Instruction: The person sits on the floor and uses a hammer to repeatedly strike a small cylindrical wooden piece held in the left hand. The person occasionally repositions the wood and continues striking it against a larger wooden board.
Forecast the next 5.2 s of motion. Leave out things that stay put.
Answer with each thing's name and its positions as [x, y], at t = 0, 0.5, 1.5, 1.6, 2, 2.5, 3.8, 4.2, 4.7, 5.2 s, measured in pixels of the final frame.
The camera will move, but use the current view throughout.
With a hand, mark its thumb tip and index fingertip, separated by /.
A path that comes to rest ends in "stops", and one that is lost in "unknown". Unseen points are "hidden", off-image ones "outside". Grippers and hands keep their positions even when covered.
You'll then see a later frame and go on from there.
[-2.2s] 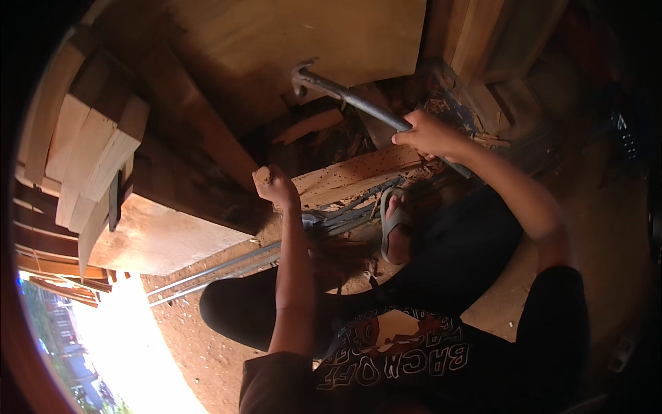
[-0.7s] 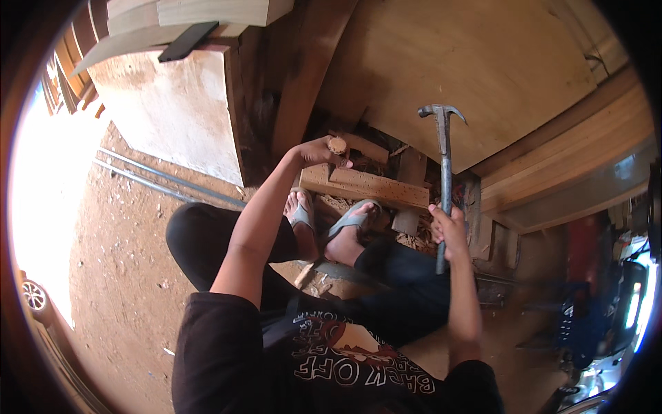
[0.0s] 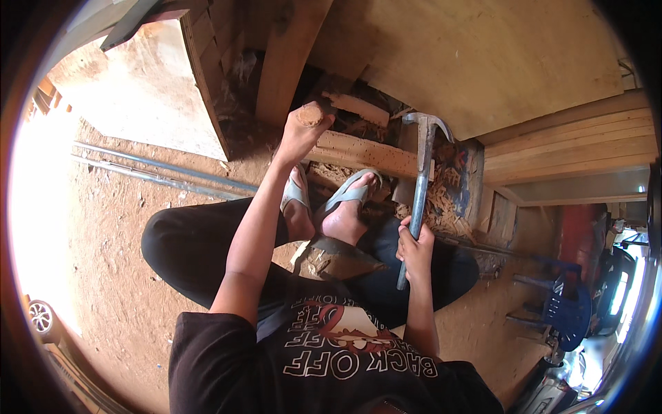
metal claw hammer: [422, 184] [407, 186] [402, 165] [433, 157] [403, 161] [425, 157] [393, 167] [427, 185] [423, 198] [410, 194]
wooden-handled chisel: [311, 118] [312, 120] [333, 121] [333, 119] [333, 116] [334, 117] [335, 116] [307, 114] [265, 106] [285, 113]
left hand: [333, 118]/[320, 125] [337, 121]/[328, 126] [351, 128]/[342, 129] [349, 126]/[340, 128] [351, 125]/[344, 125] [351, 125]/[344, 125] [351, 125]/[344, 126] [328, 120]/[320, 120] [289, 88]/[285, 104] [307, 109]/[299, 119]
right hand: [401, 226]/[403, 225] [392, 229]/[393, 227] [409, 214]/[408, 213] [422, 222]/[421, 222] [409, 221]/[410, 222] [415, 221]/[416, 220] [400, 217]/[398, 218] [406, 214]/[410, 213] [403, 222]/[407, 221] [393, 227]/[396, 226]

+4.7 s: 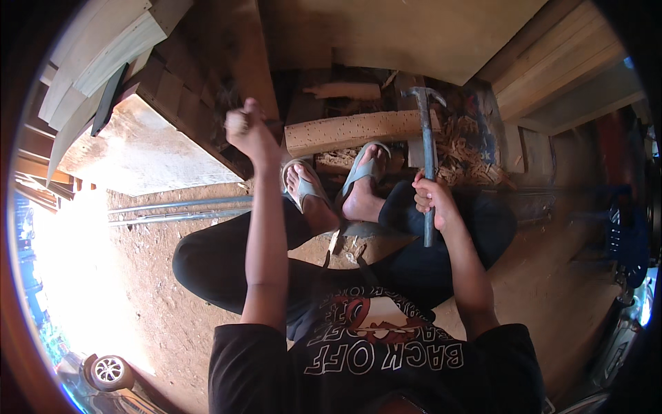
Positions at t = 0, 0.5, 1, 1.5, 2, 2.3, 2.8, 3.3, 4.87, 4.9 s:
metal claw hammer: [428, 153] [412, 154] [396, 139] [376, 133] [413, 86] [361, 123] [376, 93] [383, 89] [373, 155] [373, 154]
wooden-handled chisel: [239, 123] [262, 121] [266, 121] [273, 122] [288, 115] [285, 113] [287, 113] [286, 112] [265, 122] [265, 121]
left hand: [253, 100]/[254, 115] [280, 110]/[276, 122] [286, 111]/[282, 122] [293, 112]/[288, 122] [307, 110]/[301, 119] [303, 110]/[298, 114] [304, 111]/[299, 114] [305, 112]/[301, 115] [285, 113]/[281, 125] [285, 114]/[281, 125]
right hand: [416, 184]/[420, 182] [406, 192]/[409, 191] [401, 185]/[402, 184] [384, 180]/[385, 179] [402, 166]/[405, 164] [389, 169]/[390, 171] [389, 158]/[389, 161] [391, 161]/[393, 164] [383, 196]/[381, 194] [383, 196]/[381, 194]

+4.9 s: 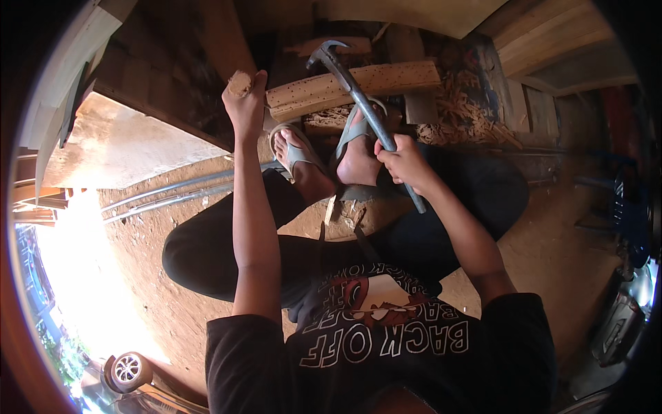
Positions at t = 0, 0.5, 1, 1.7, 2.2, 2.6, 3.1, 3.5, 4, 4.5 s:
metal claw hammer: [366, 110] [366, 80] [369, 49] [367, 45] [380, 78] [446, 113] [428, 116] [426, 114] [424, 117] [441, 103]
wooden-handled chisel: [241, 85] [243, 83] [243, 83] [246, 80] [230, 95] [220, 71] [315, 56] [352, 48] [365, 51] [365, 49]
left hand: [263, 74]/[259, 87] [264, 72]/[260, 82] [264, 72]/[260, 84] [267, 71]/[262, 83] [251, 75]/[251, 89] [247, 48]/[245, 62] [340, 49]/[336, 58] [378, 43]/[370, 54] [388, 49]/[379, 58] [391, 51]/[385, 57]
right hand: [380, 156]/[378, 154] [387, 140]/[388, 138] [391, 122]/[392, 122] [378, 128]/[379, 131] [395, 132]/[395, 131] [427, 126]/[428, 125] [415, 136]/[414, 136] [415, 135]/[413, 138] [413, 136]/[411, 138] [433, 129]/[433, 116]

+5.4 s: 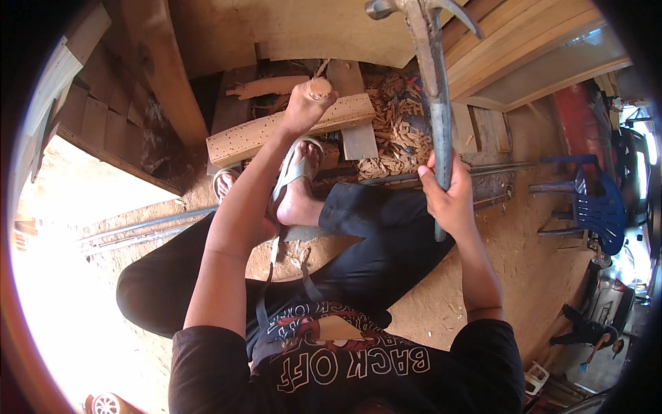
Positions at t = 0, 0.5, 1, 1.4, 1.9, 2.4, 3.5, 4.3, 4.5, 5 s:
metal claw hammer: [440, 109] [488, 105] [490, 98] [417, 115] [374, 128] [402, 150] [389, 148] [456, 115] [410, 121] [441, 108]
wooden-handled chisel: [319, 90] [318, 91] [320, 90] [319, 89] [313, 88] [270, 104] [313, 93] [326, 87] [322, 85] [327, 90]
left hand: [336, 95]/[326, 99] [336, 95]/[326, 100] [337, 95]/[328, 98] [335, 94]/[327, 97] [333, 95]/[324, 98] [289, 92]/[287, 100] [338, 96]/[324, 101] [346, 92]/[335, 97] stops
right hand: [421, 172]/[424, 169] [437, 167]/[444, 166] [443, 162]/[451, 161] [412, 168]/[417, 165] [380, 181]/[381, 175] [385, 170]/[391, 170] [375, 174]/[380, 171] [428, 171]/[435, 169] [408, 173]/[410, 169] [427, 167]/[430, 165]

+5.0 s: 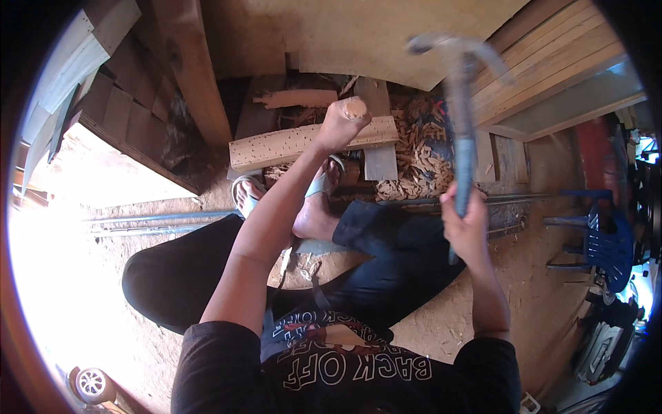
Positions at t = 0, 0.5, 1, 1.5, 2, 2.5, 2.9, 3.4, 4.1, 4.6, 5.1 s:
metal claw hammer: [464, 140] [475, 141] [484, 136] [432, 176] [431, 185] [435, 190] [432, 189] [431, 186] [432, 186] [468, 152] [493, 145]
wooden-handled chisel: [354, 110] [356, 110] [356, 110] [337, 112] [311, 105] [350, 107] [353, 108] [355, 110] [359, 110] [373, 108] [377, 108]
left hand: [370, 116]/[361, 118] [371, 118]/[362, 118] [372, 118]/[364, 118] [361, 113]/[347, 120] [323, 84]/[320, 105] [374, 105]/[363, 113] [373, 110]/[367, 115] [377, 111]/[368, 117] [383, 114]/[372, 119] [389, 115]/[381, 116] [391, 114]/[382, 115]
right hand: [445, 198]/[448, 196] [445, 202]/[450, 200] [451, 192]/[456, 187] [413, 208]/[418, 204] [413, 211]/[417, 206] [417, 211]/[421, 207] [415, 212]/[420, 207] [414, 211]/[419, 206] [415, 212]/[420, 208] [450, 208]/[452, 204] [461, 202]/[467, 201]

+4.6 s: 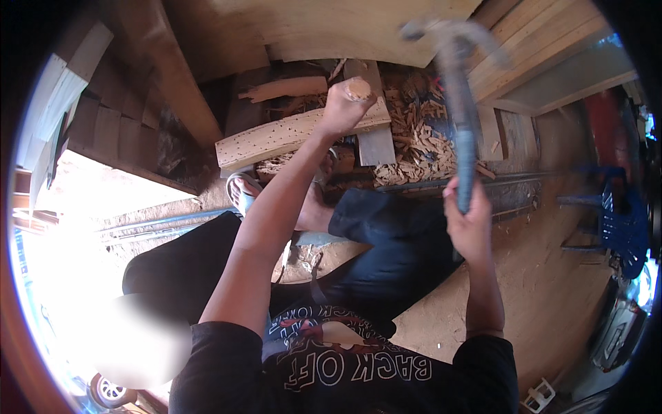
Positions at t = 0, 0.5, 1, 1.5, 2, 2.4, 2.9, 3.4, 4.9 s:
metal claw hammer: [463, 129] [490, 120] [490, 113] [496, 136] [436, 140] [434, 156] [421, 153] [452, 132] [435, 131]
wooden-handled chisel: [357, 90] [362, 90] [359, 89] [348, 86] [320, 91] [292, 82] [339, 84] [362, 84] [369, 87]
left hand: [375, 96]/[367, 98] [377, 95]/[368, 97] [376, 96]/[369, 96] [370, 93]/[363, 94] [339, 90]/[338, 94] [315, 68]/[316, 79] [364, 87]/[355, 93] [384, 94]/[371, 98] [382, 98]/[375, 96]
right hand: [447, 193]/[449, 188] [459, 186]/[465, 185] [462, 180]/[468, 178] [461, 181]/[462, 175] [413, 177]/[420, 172] [415, 180]/[421, 177] [406, 184]/[411, 183] [432, 180]/[437, 178] [436, 180]/[440, 176]

